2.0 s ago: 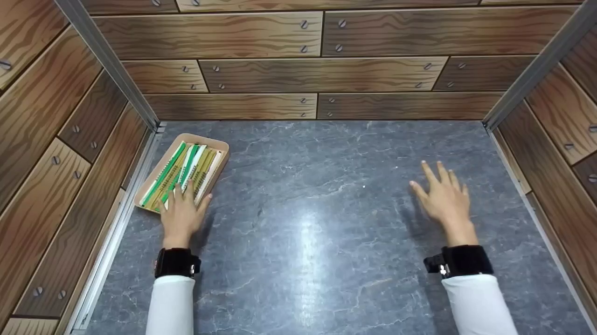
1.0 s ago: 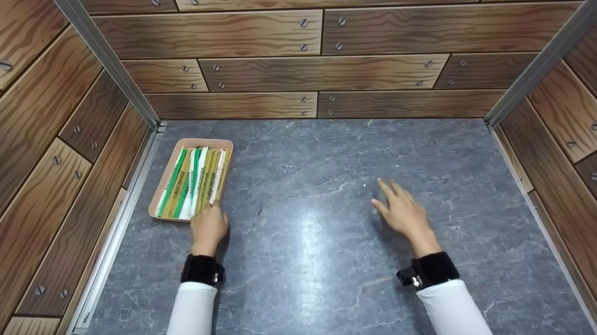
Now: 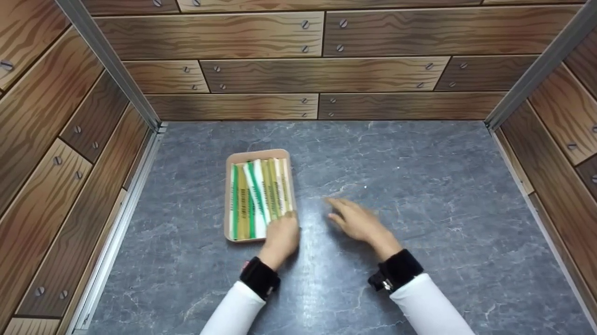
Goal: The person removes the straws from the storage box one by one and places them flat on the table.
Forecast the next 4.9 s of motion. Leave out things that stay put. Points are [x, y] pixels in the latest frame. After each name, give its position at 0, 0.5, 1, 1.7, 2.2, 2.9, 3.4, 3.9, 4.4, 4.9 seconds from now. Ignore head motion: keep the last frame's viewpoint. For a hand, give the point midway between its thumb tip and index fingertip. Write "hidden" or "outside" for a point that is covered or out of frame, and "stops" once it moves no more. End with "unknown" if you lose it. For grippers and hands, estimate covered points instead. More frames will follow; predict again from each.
pink storage tray: [259, 195] [279, 197] [308, 196] [332, 199] stops
white wrapped straw: hidden hidden hidden [333, 201] [334, 203] [337, 201] [347, 199] [393, 188] [438, 199] [444, 205]
green wrapped straw: [257, 195] [276, 199] [306, 197] [329, 202] stops
left hand: [304, 226] [272, 211] [284, 212] [310, 211] [309, 204] [308, 200] stops
right hand: [334, 209] [320, 213] [351, 207] [373, 221] [358, 207] [347, 206] [356, 203] [401, 195] [442, 206] [449, 214]

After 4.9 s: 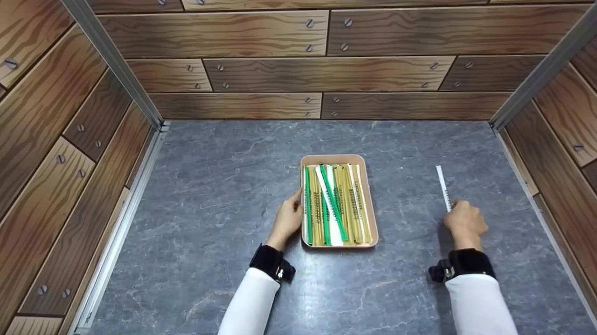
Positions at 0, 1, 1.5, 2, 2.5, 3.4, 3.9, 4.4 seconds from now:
green wrapped straw: [334, 203] [334, 203] [334, 202] [338, 202] [341, 199] [411, 198] [432, 204] [437, 203]
right hand: [453, 215] [347, 211] [344, 211] [345, 211] [352, 208] [422, 208] [440, 218] [446, 220]

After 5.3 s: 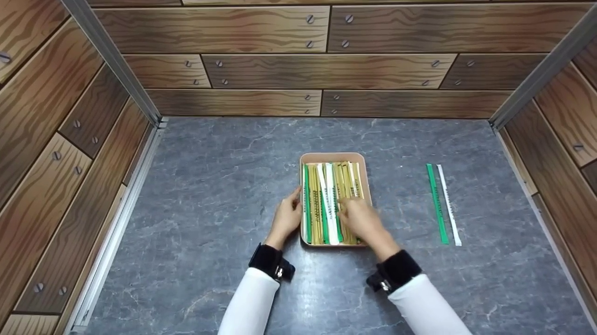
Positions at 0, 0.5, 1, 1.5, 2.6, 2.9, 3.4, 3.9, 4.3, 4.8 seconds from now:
green wrapped straw: [337, 203] [337, 203] [337, 198] [338, 200] [435, 196] [444, 202] stops
right hand: [346, 210] [340, 217] [340, 216] [345, 213] [444, 213] [455, 215] [453, 215] [419, 207] [365, 209] [355, 212]

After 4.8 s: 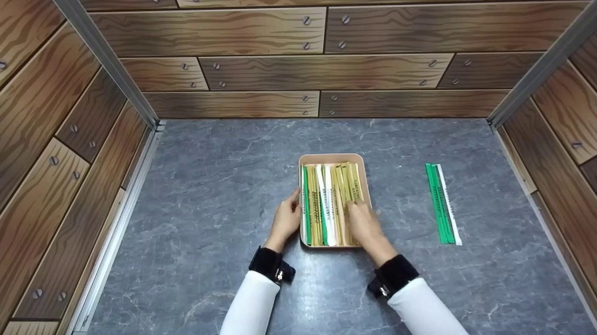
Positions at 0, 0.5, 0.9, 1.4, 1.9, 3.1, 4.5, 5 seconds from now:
yellow-brown wrapped straw: [350, 200] [351, 201] [355, 201] [390, 195] [450, 201] [453, 201] [454, 206] [454, 206]
right hand: [355, 213] [356, 215] [361, 210] [401, 205] [455, 213] [450, 206] [340, 218] [340, 217]

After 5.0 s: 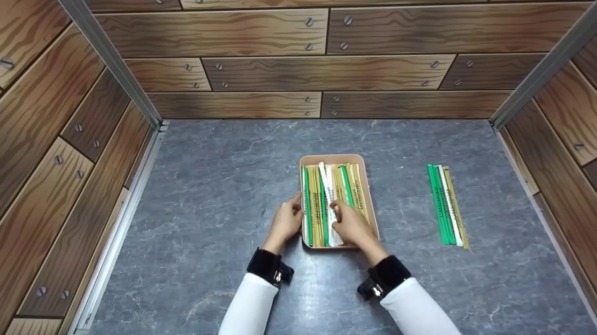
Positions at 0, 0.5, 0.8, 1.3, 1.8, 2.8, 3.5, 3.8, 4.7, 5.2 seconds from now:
white wrapped straw: [330, 202] [342, 195] [373, 186] [421, 193] [429, 201] stops
white wrapped straw: [331, 205] [331, 205] [331, 205] [331, 205] [331, 205] [331, 205] [331, 205] [333, 204] [356, 192] [402, 192]
right hand: [342, 218] [354, 211] [384, 205] [431, 210] [437, 217] [373, 211] [342, 218] [345, 221] [365, 207] [411, 208]

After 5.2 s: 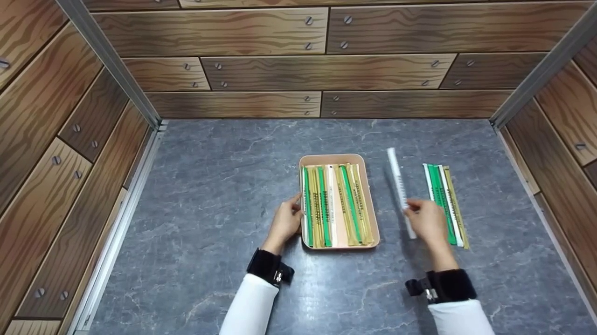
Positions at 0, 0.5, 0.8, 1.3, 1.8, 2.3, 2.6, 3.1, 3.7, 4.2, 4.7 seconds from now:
white wrapped straw: [402, 193] [438, 198] [438, 201] [435, 204] stops
yellow-brown wrapped straw: hidden [321, 207] [321, 207] [321, 207] [321, 207] [321, 207] [322, 207] [328, 206] [331, 206] [355, 199] [408, 196]
right hand: [412, 208] [448, 213] [450, 215] [447, 211] [380, 208] [329, 226] [328, 226] [333, 225] [342, 222] [363, 213] [416, 208]

